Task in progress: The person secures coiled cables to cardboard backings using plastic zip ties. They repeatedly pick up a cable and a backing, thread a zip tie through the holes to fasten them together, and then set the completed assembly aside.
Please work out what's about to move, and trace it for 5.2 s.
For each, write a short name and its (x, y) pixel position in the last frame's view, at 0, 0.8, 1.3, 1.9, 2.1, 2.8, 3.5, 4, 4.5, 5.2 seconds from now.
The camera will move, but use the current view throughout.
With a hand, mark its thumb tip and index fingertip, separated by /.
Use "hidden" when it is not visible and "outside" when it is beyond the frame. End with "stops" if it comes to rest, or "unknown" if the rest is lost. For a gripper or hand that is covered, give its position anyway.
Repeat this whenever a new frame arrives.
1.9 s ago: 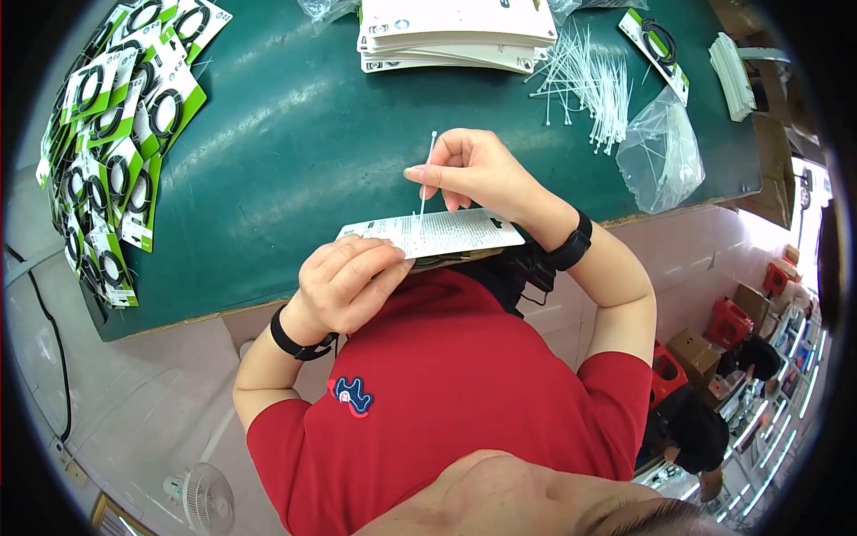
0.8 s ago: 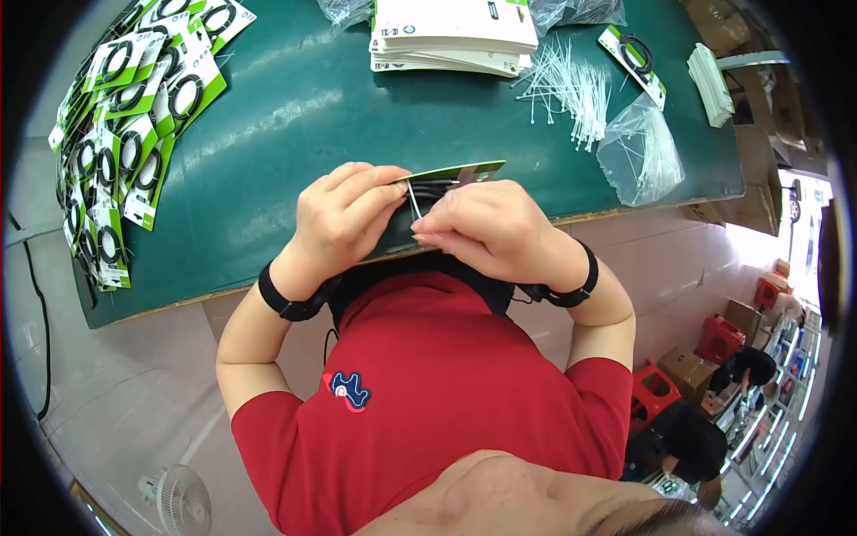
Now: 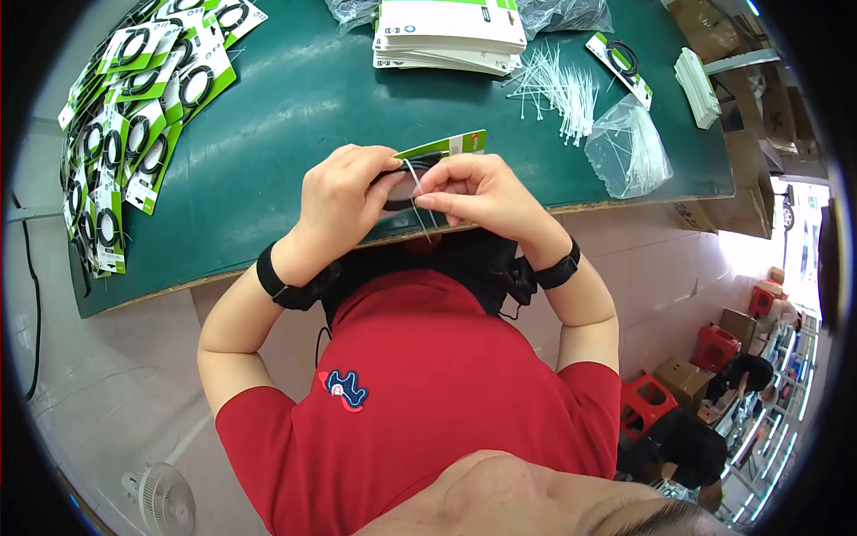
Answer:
green and white backing card: (439, 150) (417, 258) (418, 259) (418, 262) (420, 264) (452, 214) (459, 201) (423, 169) (420, 194) (423, 196)
coiled black cable: (408, 181) (422, 254) (421, 255) (421, 259) (423, 261) (433, 221) (433, 209) (412, 173) (419, 196) (421, 199)
white zip tie: (419, 194) (416, 213) (414, 220) (415, 225) (418, 230) (409, 187) (408, 179) (382, 161) hidden hidden
left hand: (393, 176)/(393, 165) (407, 226)/(406, 220) (407, 228)/(404, 221) (410, 230)/(406, 224) (410, 232)/(408, 228) (401, 199)/(399, 188) (401, 186)/(407, 161) (385, 178)/(380, 154) (391, 181)/(378, 145) (403, 189)/(403, 170)
right hand: (424, 201)/(424, 197) (422, 223)/(429, 218) (421, 230)/(426, 224) (425, 237)/(432, 232) (429, 241)/(434, 237) (455, 206)/(442, 173) (446, 197)/(432, 156) (455, 150)/(449, 124) (428, 177)/(428, 161) (424, 176)/(424, 164)

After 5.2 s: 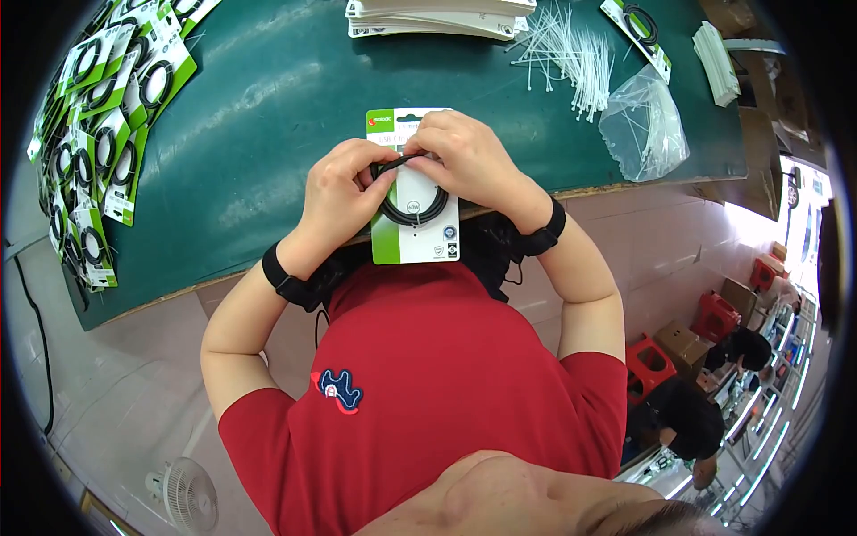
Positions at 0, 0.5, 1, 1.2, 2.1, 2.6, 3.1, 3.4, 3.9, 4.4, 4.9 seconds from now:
green and white backing card: (414, 186) (413, 182) (410, 181) (411, 181) (414, 183) (425, 164) (384, 167) (369, 189) (456, 265) (433, 315) (437, 323)
coiled black cable: (412, 190) (412, 188) (411, 188) (411, 188) (412, 190) (417, 173) (380, 189) (381, 216) hidden hidden hidden
white zip tie: hidden hidden hidden hidden hidden (380, 170) (342, 194) (463, 180) (439, 207) (525, 286) (528, 297)
white zip tie: hidden hidden hidden hidden hidden hidden hidden (514, 89) (451, 170) (481, 172) (474, 173)
left hand: (391, 179)/(390, 158) (395, 224)/(396, 205) (397, 226)/(397, 210) (397, 225)/(397, 210) (399, 229)/(397, 215) (377, 193)/(364, 164) (378, 222)/(386, 196) (383, 239)/(391, 209) (426, 266)/(441, 241) (424, 290)/(438, 275) (426, 300)/(440, 288)
right hand: (415, 163)/(414, 149) (426, 229)/(419, 213) (435, 225)/(427, 215) (433, 224)/(427, 213) (432, 229)/(432, 216) (432, 228)/(436, 211) (540, 95)/(536, 84) (529, 78)/(528, 68) (464, 132)/(456, 114) (488, 146)/(476, 144) unknown

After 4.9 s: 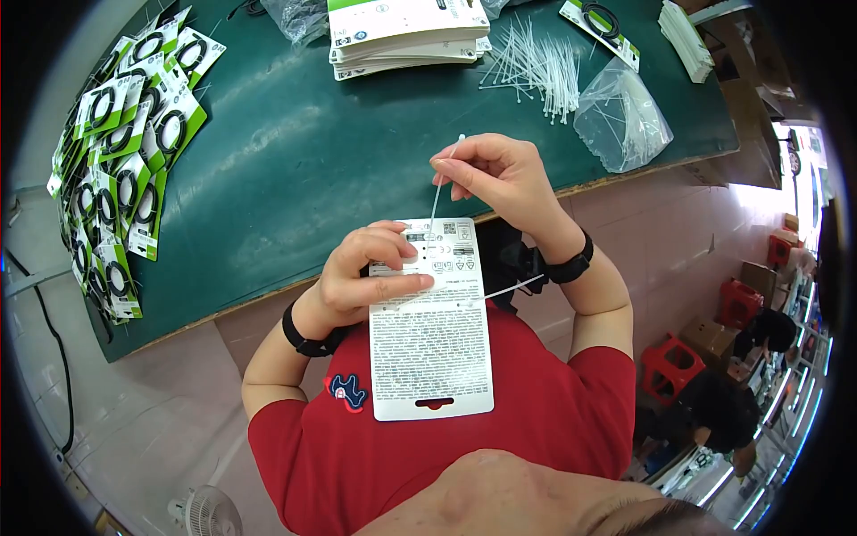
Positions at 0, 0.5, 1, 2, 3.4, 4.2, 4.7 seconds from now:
green and white backing card: (431, 319) (431, 320) (428, 318) (432, 320) (425, 279) (378, 159) (376, 160)
white zip tie: (513, 287) (513, 289) (512, 286) (513, 293) hidden (356, 194) (354, 194)
white zip tie: (445, 180) (440, 183) (433, 177) (432, 180) (420, 187) (398, 227) (384, 254)
left hand: (421, 300)/(429, 285) (421, 301)/(430, 287) (424, 304)/(430, 281) (425, 309)/(431, 286) (413, 259)/(417, 233) (384, 203)/(383, 189) (378, 203)/(378, 189)

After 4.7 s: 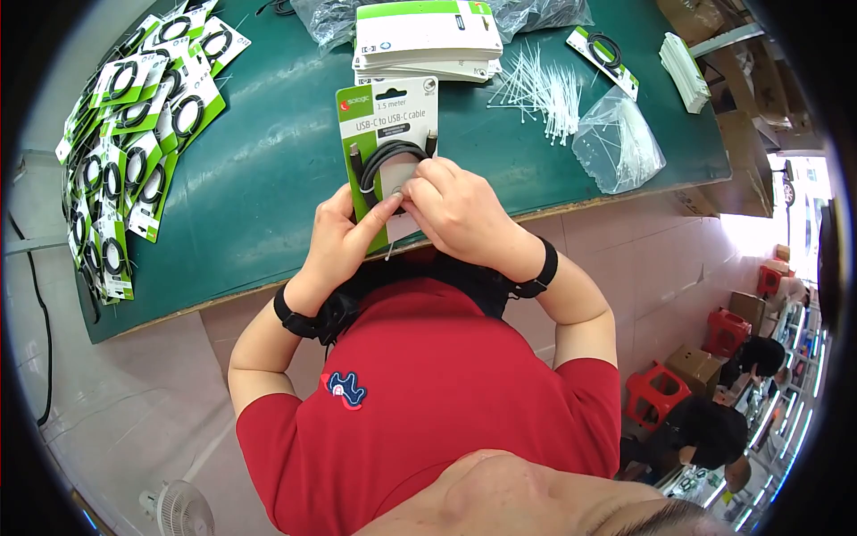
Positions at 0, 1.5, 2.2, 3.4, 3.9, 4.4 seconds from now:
green and white backing card: (391, 161) (451, 226) (383, 151) (359, 169) (357, 163) (385, 161)
coiled black cable: (395, 174) hidden (393, 166) (365, 171) (360, 166) (378, 166)
white zip tie: (367, 190) hidden (361, 175) (355, 178) stops
white zip tie: (391, 249) (393, 195) (418, 196) (407, 186) (392, 188) (402, 194)
left hand: (389, 200)/(389, 189) (382, 201)/(391, 184) (389, 183)/(396, 177) (382, 179)/(395, 178) (371, 175)/(385, 170) (372, 180)/(391, 173)
right hand: (413, 204)/(415, 193) (431, 191)/(401, 180) (429, 216)/(425, 214) (416, 197)/(415, 193) (437, 184)/(433, 171) (428, 211)/(415, 189)

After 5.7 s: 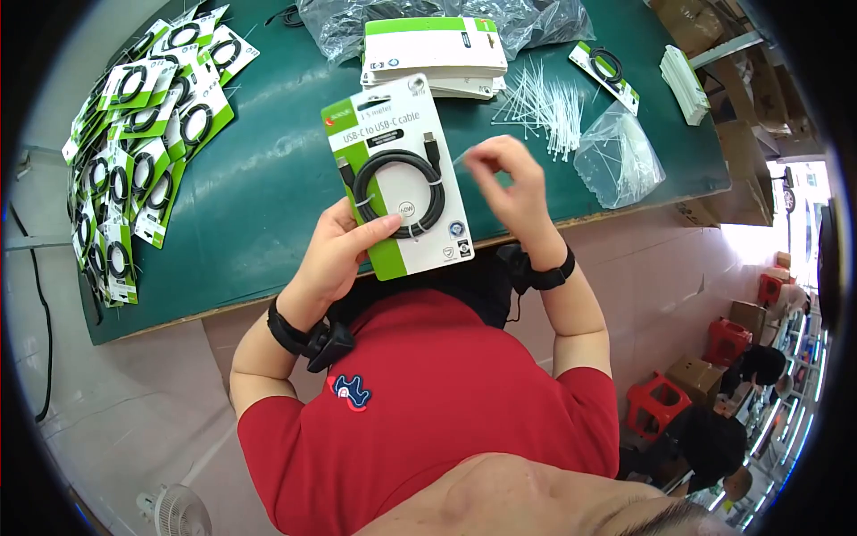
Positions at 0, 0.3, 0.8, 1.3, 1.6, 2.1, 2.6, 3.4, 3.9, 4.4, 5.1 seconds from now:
green and white backing card: (399, 177) (413, 192) (386, 202) (190, 111) (91, 118) (100, 159) stops
coiled black cable: (398, 194) (412, 207) (391, 218) (186, 104) (89, 122) (100, 161) stops
white zip tie: (364, 202) (381, 211) (371, 215) hidden hidden hidden hidden hidden hidden hidden hidden
white zip tie: (415, 229) (418, 242) (401, 246) hidden hidden hidden hidden hidden hidden hidden hidden
clear plastic cable bag: (337, 27) (337, 27) (337, 27) (337, 27) (337, 27) (337, 27) (337, 27) (337, 27) (337, 27) outside hidden
heap of black coiled cables: (343, 29) (343, 29) (343, 29) (343, 29) (343, 29) (343, 29) (343, 29) (343, 29) (343, 29) outside outside
left hand: (393, 219)/(402, 198) (403, 227)/(407, 206) (392, 234)/(397, 215) (190, 124)/(193, 121) (110, 124)/(106, 130) (135, 148)/(117, 158) (396, 73)/(406, 31) (295, 48)/(284, 34) outside outside unknown
right hand: (458, 188)/(463, 170) (435, 181)/(436, 167) (412, 191)/(401, 175) (458, 159)/(458, 143) (475, 161)/(477, 151) (491, 170)/(495, 164) (484, 188)/(486, 183) (538, 188)/(541, 188) (529, 186)/(533, 186) (528, 180)/(533, 179) unknown

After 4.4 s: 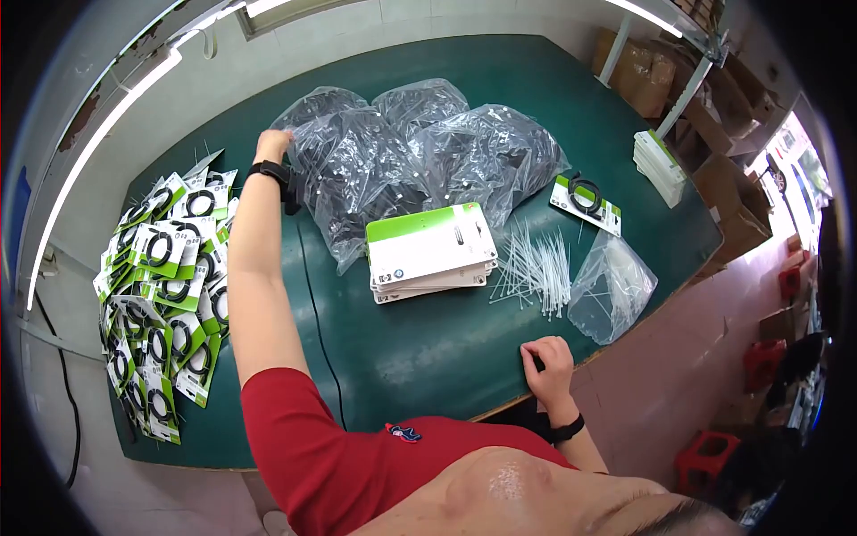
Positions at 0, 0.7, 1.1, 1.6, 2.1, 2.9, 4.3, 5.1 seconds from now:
clear plastic cable bag: (355, 174) (327, 114) (330, 105) (343, 139) (330, 169) (361, 151) (593, 109) (577, 165)
heap of black coiled cables: (364, 185) (345, 200) (322, 220) stops
coiled black cable: hidden hidden hidden hidden hidden hidden (289, 256) (289, 303)
left hand: (287, 128)/(282, 134) (260, 9)/(267, 13) (285, 24)/(296, 31) (300, 55)/(311, 62) (301, 128)/(313, 127) (326, 119)/(331, 97) (286, 289)/(284, 275) (298, 319)/(289, 305)

